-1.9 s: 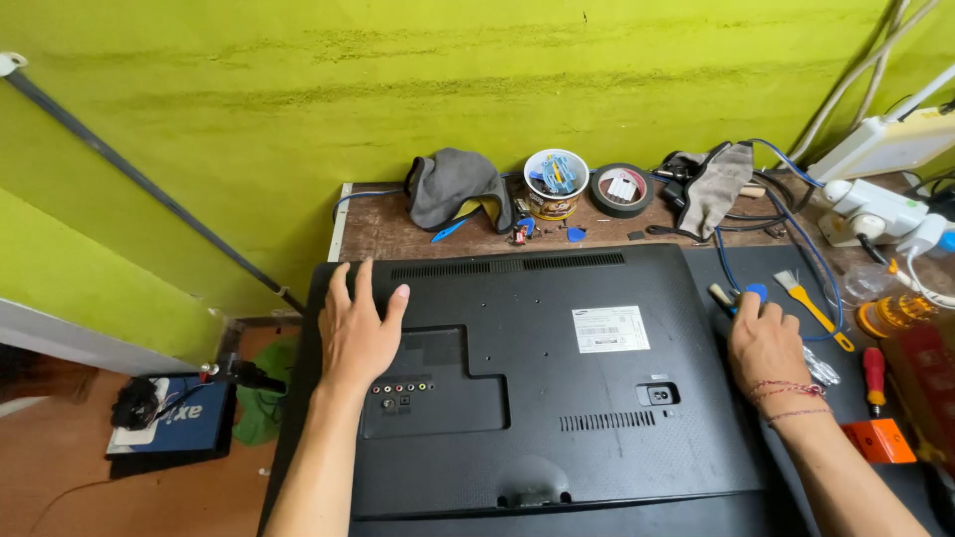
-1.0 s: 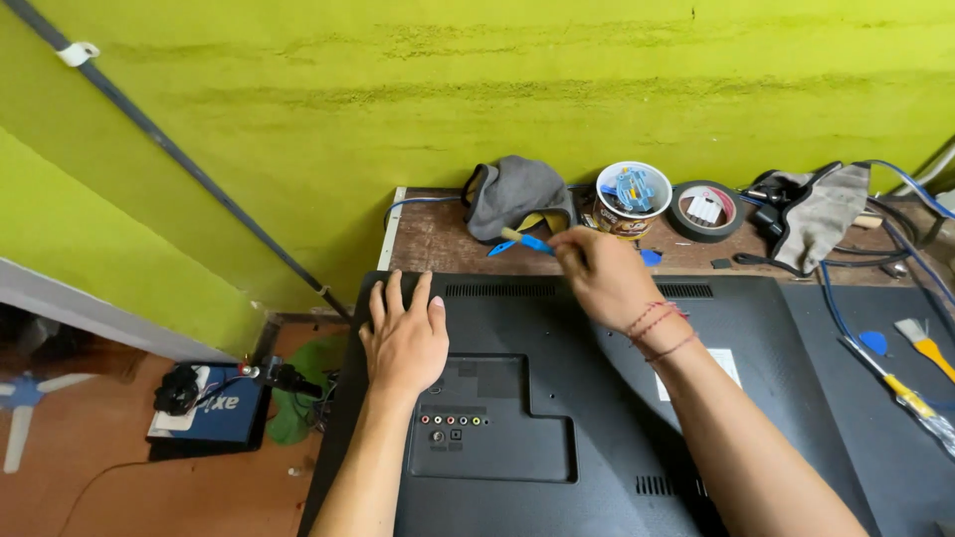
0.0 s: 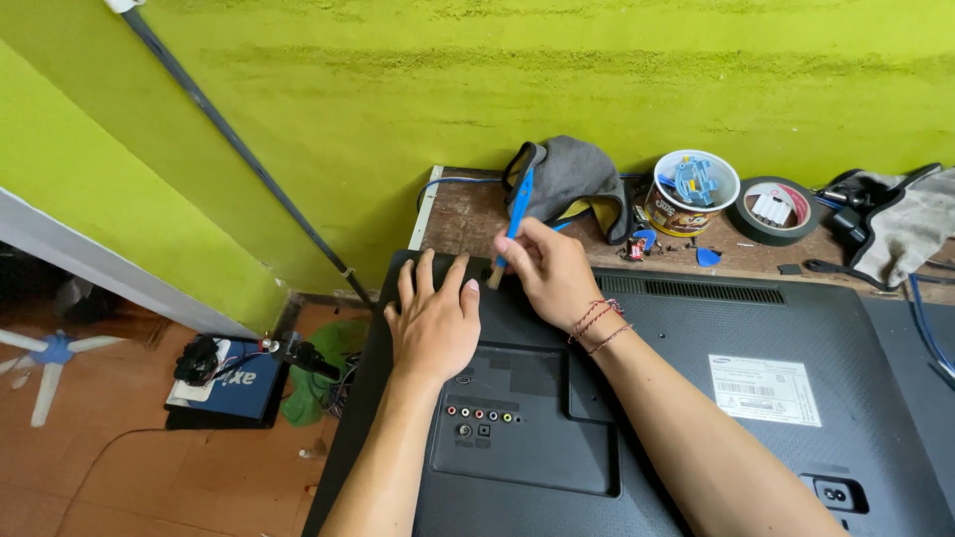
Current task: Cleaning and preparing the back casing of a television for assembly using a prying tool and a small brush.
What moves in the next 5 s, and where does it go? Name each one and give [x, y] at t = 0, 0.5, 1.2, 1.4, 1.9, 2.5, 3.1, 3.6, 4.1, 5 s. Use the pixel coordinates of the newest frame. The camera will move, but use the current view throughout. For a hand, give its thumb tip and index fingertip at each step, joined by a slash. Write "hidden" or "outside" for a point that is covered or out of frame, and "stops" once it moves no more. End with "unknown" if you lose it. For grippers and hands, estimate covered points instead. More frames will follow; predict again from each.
small blue-handled brush: [513, 225] [520, 228] [512, 225] [514, 223] [517, 232] [516, 226] [538, 227] [547, 223] [562, 220] [567, 224]
right hand: [498, 244]/[504, 249] [503, 237]/[497, 225] [499, 241]/[493, 234] [502, 242]/[499, 238] [507, 243]/[503, 244] [504, 244]/[503, 242] [526, 245]/[524, 243] [533, 237]/[531, 236] [548, 234]/[545, 232] [552, 234]/[547, 233]

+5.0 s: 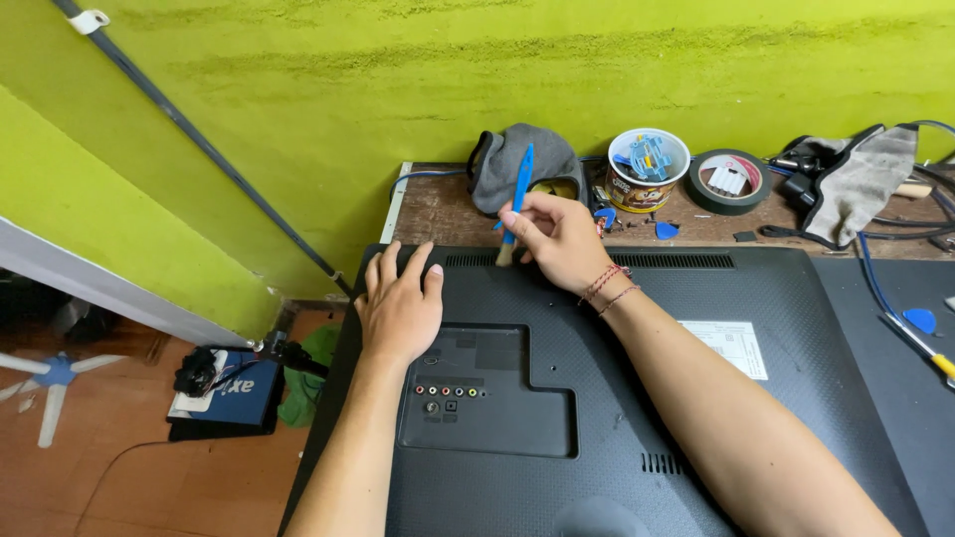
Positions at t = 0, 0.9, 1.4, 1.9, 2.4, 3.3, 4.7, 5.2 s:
small blue-handled brush: [518, 203] [513, 214] [520, 213] [571, 197] [541, 214] [573, 196] [578, 205] [561, 219]
right hand: [503, 214]/[500, 214] [503, 231]/[504, 233] [507, 223]/[504, 225] [556, 211]/[548, 199] [534, 237]/[527, 229] [558, 211]/[551, 203] [569, 220]/[561, 214] [557, 234]/[552, 229]

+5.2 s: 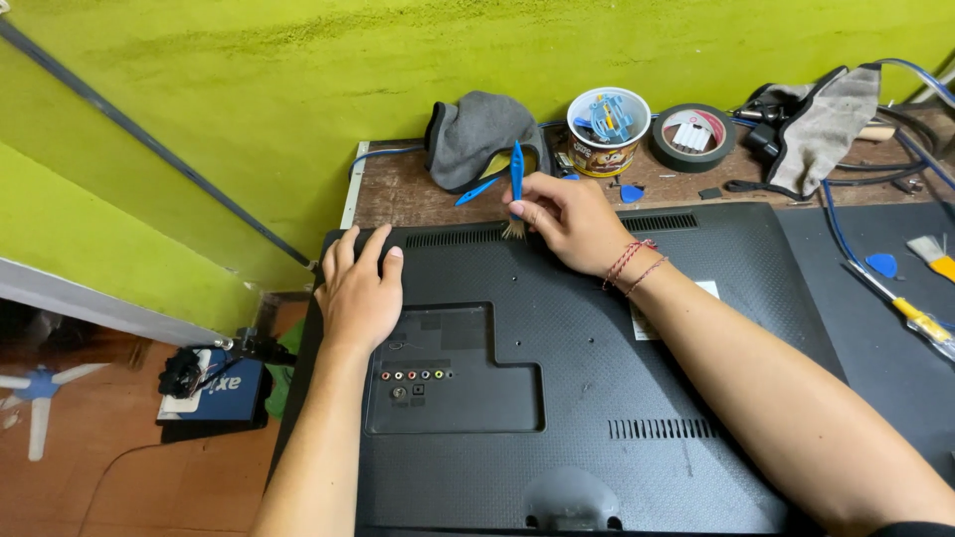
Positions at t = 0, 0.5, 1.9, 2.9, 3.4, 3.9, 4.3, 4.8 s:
small blue-handled brush: [516, 189] [533, 162] [604, 145] [589, 167] [635, 151] [607, 172] [602, 177] [634, 161]
right hand: [513, 205]/[508, 200] [522, 185]/[512, 177] [587, 172]/[580, 161] [578, 192]/[569, 187] [617, 170]/[609, 162] [595, 191]/[589, 186] [589, 199]/[583, 191] [616, 180]/[612, 172]

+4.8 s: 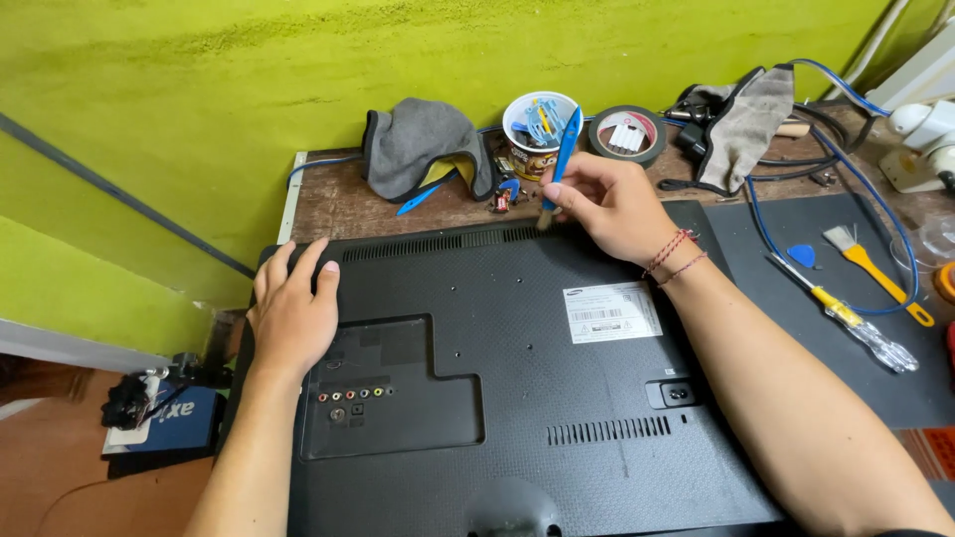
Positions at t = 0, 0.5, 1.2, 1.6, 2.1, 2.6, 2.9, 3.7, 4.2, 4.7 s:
small blue-handled brush: [561, 166] [544, 181] [539, 176] [593, 152] [575, 178] [576, 174] [571, 175] [610, 162] [586, 173] [583, 180]
right hand: [545, 186]/[541, 177] [539, 205]/[534, 196] [533, 201]/[527, 193] [574, 175]/[569, 162] [564, 202]/[559, 192] [566, 196]/[559, 192] [562, 200]/[557, 196] [598, 180]/[592, 169] [576, 199]/[569, 191] [575, 201]/[568, 192]

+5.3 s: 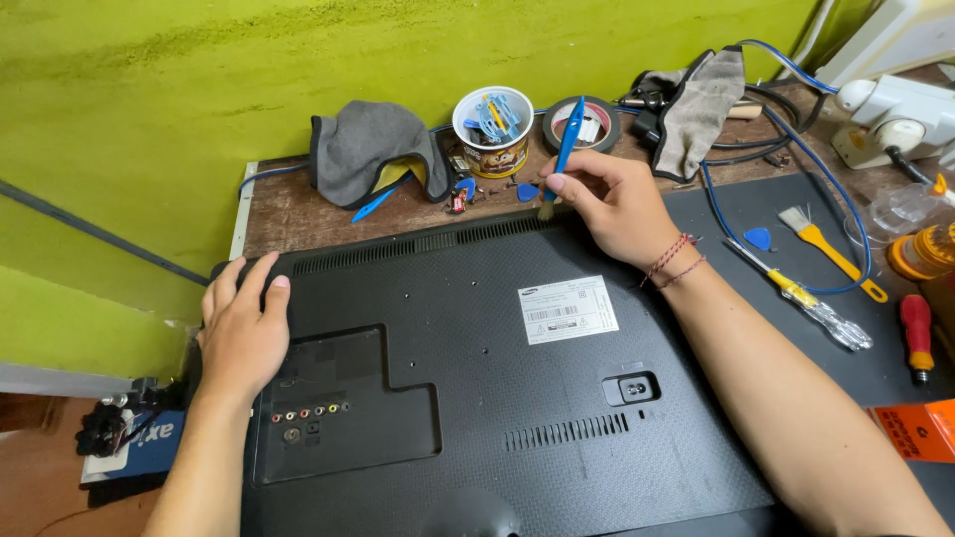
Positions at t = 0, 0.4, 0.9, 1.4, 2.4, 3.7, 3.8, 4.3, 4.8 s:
small blue-handled brush: [563, 157] [547, 161] [544, 164] [591, 139] [566, 157] [572, 155] [576, 155] [574, 154] [589, 141]
right hand: [546, 173]/[541, 167] [536, 189]/[532, 185] [535, 194]/[530, 187] [575, 156]/[569, 149] [553, 185]/[546, 179] [560, 176]/[552, 164] [560, 176]/[552, 166] [565, 175]/[554, 168] [577, 162]/[568, 154]

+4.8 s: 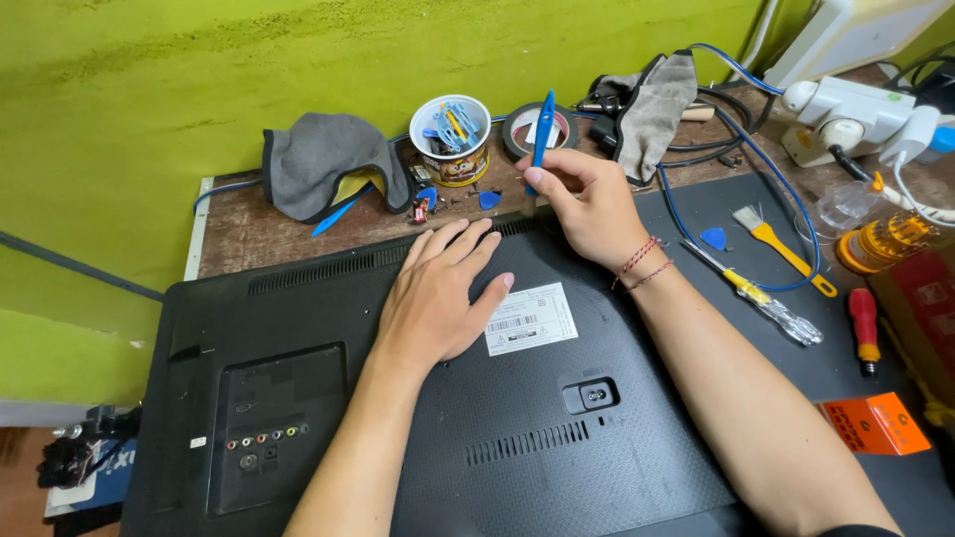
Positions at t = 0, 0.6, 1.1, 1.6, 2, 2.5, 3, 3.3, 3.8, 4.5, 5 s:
small blue-handled brush: [539, 151] [540, 155] [573, 154] [494, 175] [288, 220] [440, 204] [446, 190] [308, 199] [353, 194] [368, 209] [374, 186]
left hand: [506, 277]/[497, 237] [506, 278]/[497, 237] [352, 246]/[341, 222] [267, 300]/[257, 270] [268, 304]/[263, 273] [218, 318]/[213, 286] [203, 326]/[201, 296] stops
right hand: [528, 172]/[519, 164] [532, 177]/[523, 170] [545, 165]/[553, 159] [470, 190]/[478, 175] [283, 238]/[286, 217] [427, 230]/[436, 209] [448, 217]/[452, 198] [296, 229]/[305, 212] [337, 232]/[347, 223] [349, 244]/[365, 241] [354, 220]/[365, 214]

